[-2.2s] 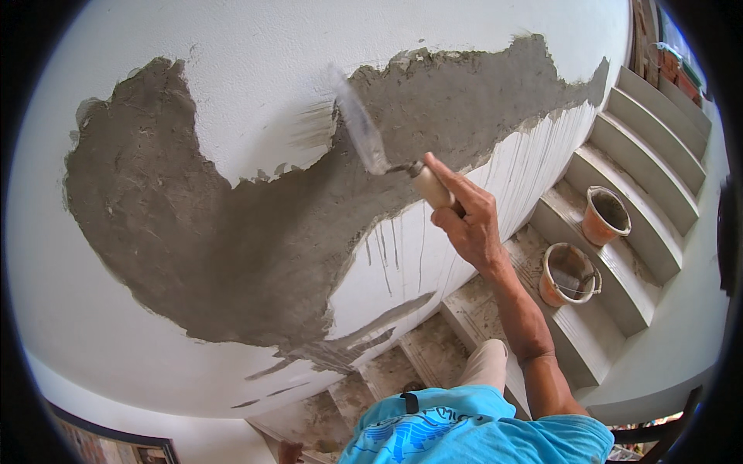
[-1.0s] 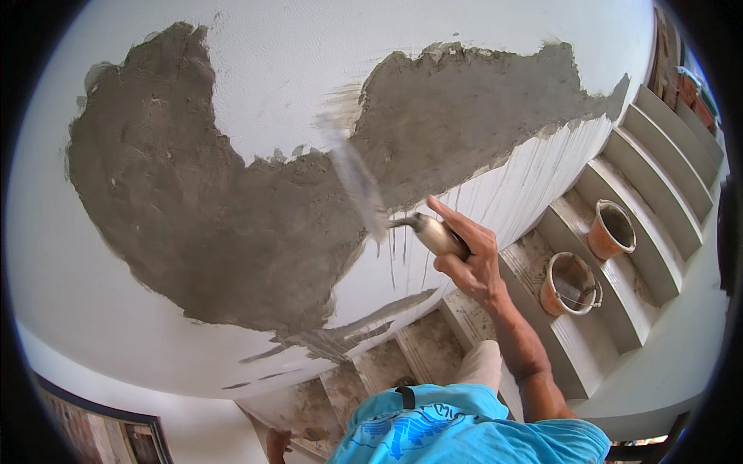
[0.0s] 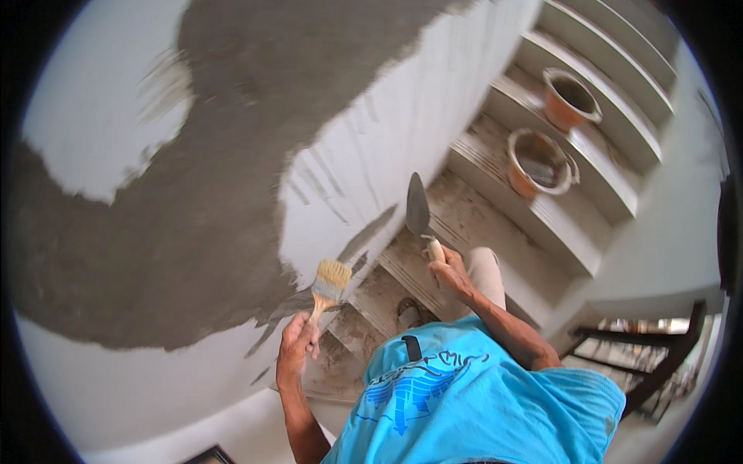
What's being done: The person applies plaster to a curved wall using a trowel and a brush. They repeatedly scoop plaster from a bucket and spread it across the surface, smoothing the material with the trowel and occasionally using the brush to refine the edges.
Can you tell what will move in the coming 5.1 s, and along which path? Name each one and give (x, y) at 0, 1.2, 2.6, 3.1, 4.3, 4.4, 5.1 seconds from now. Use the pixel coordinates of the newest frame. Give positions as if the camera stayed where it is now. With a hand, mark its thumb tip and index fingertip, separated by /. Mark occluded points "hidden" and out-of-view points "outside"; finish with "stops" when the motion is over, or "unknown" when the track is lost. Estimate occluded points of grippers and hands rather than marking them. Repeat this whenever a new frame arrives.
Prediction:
metal trowel with wooden handle: (421, 220) (472, 225) (406, 240) (410, 244) (411, 251) stops
wooden-handled paintbrush: (326, 291) (315, 173) (267, 211) (221, 138) (327, 94) (330, 102) (337, 47)
left hand: (314, 321)/(320, 323) (283, 214)/(283, 219) (246, 243)/(238, 238) (198, 185)/(191, 180) (298, 80)/(278, 87) (304, 82)/(283, 88) (322, 24)/(295, 35)
right hand: (433, 267)/(428, 257) (478, 264)/(474, 258) (433, 275)/(428, 262) (436, 279)/(433, 266) stops

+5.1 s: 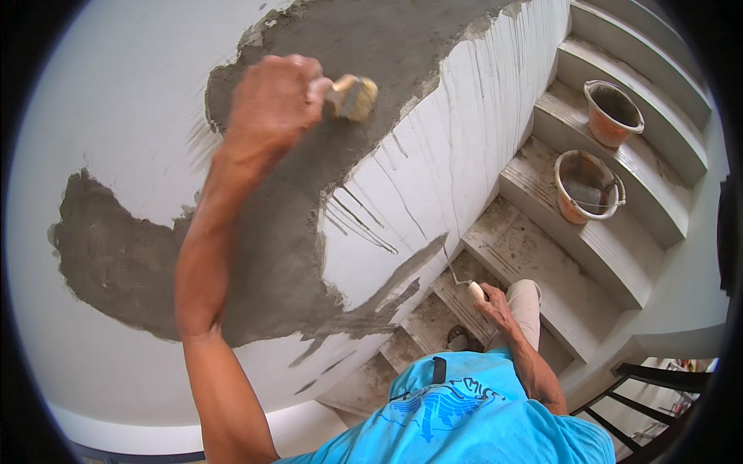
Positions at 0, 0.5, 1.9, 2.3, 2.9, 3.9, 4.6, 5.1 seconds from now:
metal trowel with wooden handle: (457, 275) (460, 269) (471, 261) (465, 264) stops
wooden-handled paintbrush: (345, 96) (367, 88) (339, 164) (329, 186) (289, 196) (219, 142) (199, 184) (244, 191)
left hand: (327, 79)/(308, 91) (353, 70)/(336, 76) (322, 182)/(320, 182) (306, 209)/(303, 212) (273, 229)/(271, 224) (179, 165)/(179, 171) (166, 228)/(166, 224) (212, 240)/(213, 237)

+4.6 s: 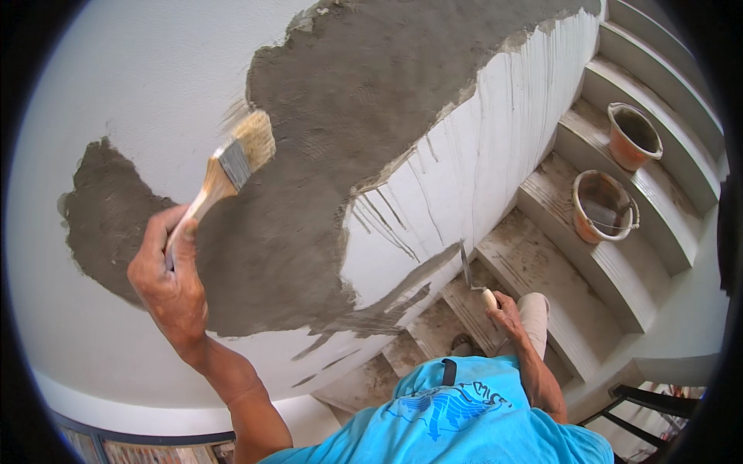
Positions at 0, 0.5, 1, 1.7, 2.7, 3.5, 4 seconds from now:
metal trowel with wooden handle: (472, 280) (476, 279) (476, 242) (396, 135) (377, 153) (373, 198) (375, 190)
wooden-handled paintbrush: (228, 171) (274, 183) (335, 224) (352, 393) (371, 400) (380, 403) (383, 402)
left hand: (188, 214)/(187, 209) (236, 231)/(236, 228) (301, 250)/(296, 248) (342, 390)/(339, 393) (357, 402)/(358, 406) (366, 403)/(366, 408) (370, 404)/(370, 407)
right hand: (488, 312)/(492, 306) (492, 315)/(494, 306) (491, 289)/(493, 254) (443, 197)/(430, 156) (428, 209)/(413, 171) (417, 239)/(400, 210) (420, 236)/(405, 202)

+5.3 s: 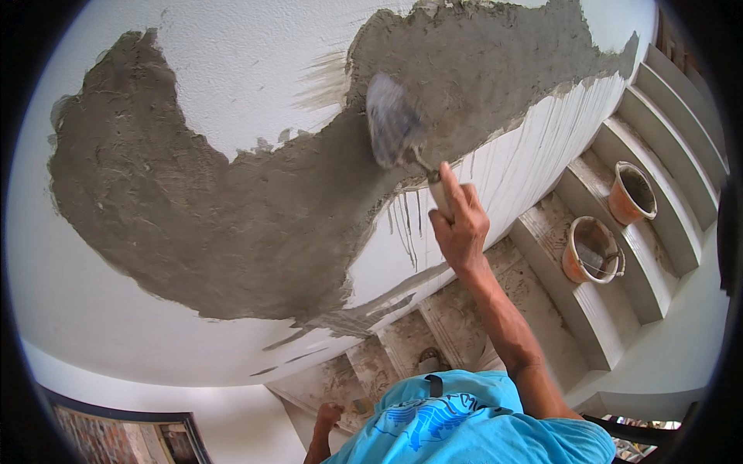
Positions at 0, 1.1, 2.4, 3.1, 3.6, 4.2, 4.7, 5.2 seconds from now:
metal trowel with wooden handle: (403, 137) (426, 138) (394, 196) (422, 138) (440, 155) (446, 143) (394, 187) (394, 213)
right hand: (442, 214)/(442, 168) (458, 212)/(459, 169) (450, 237)/(442, 200) (467, 212)/(466, 166) (471, 223)/(474, 179) (468, 217)/(475, 175) (441, 239)/(437, 204) (435, 257)/(429, 224)

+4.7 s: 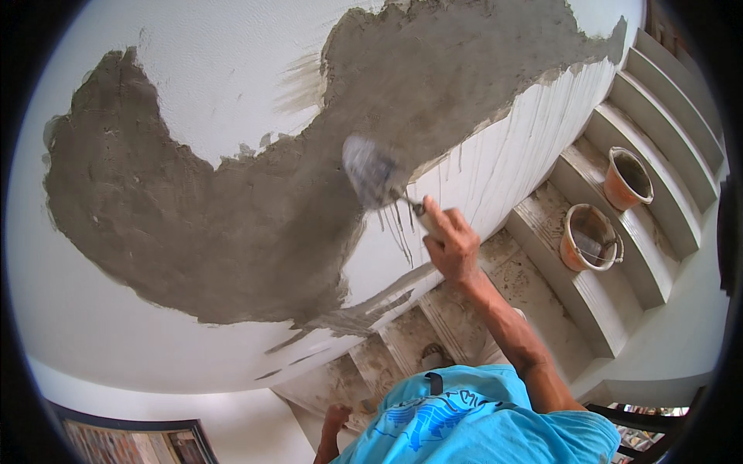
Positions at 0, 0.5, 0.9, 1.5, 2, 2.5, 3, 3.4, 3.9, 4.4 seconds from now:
metal trowel with wooden handle: (383, 183) (384, 209) (374, 185) (402, 184) (382, 170) (389, 171) (400, 161) (385, 198) (368, 220) (358, 231)
right hand: (434, 234)/(427, 198) (429, 251)/(420, 219) (427, 234)/(417, 203) (436, 238)/(434, 201) (434, 225)/(428, 188) (428, 228)/(425, 192) (434, 227)/(434, 189) (428, 249)/(422, 215) (421, 255)/(409, 222) (419, 259)/(400, 233)

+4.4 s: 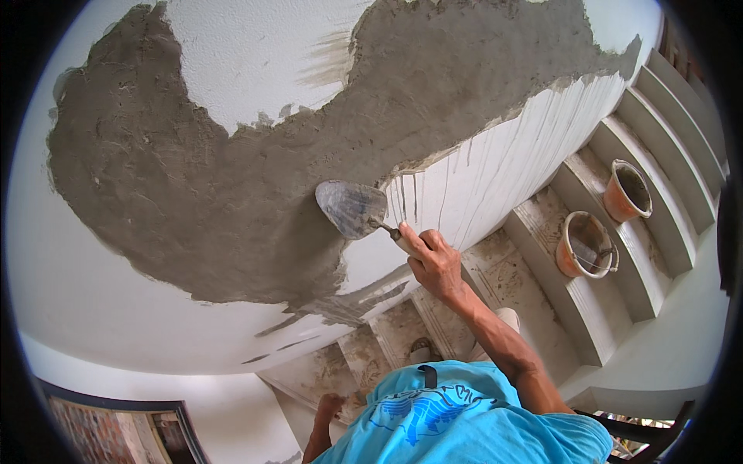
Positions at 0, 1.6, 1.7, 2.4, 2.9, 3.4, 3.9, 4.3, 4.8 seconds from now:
metal trowel with wooden handle: (362, 216) (344, 234) (339, 233) (423, 198) (367, 226) (400, 158) (406, 144) (417, 133) (403, 147)
right hand: (420, 249)/(405, 221) (405, 260)/(387, 234) (403, 262)/(385, 235) (437, 255)/(447, 219) (409, 269)/(404, 235) (428, 217)/(436, 182) (432, 210)/(439, 172) (440, 206)/(450, 165) (437, 214)/(446, 174)

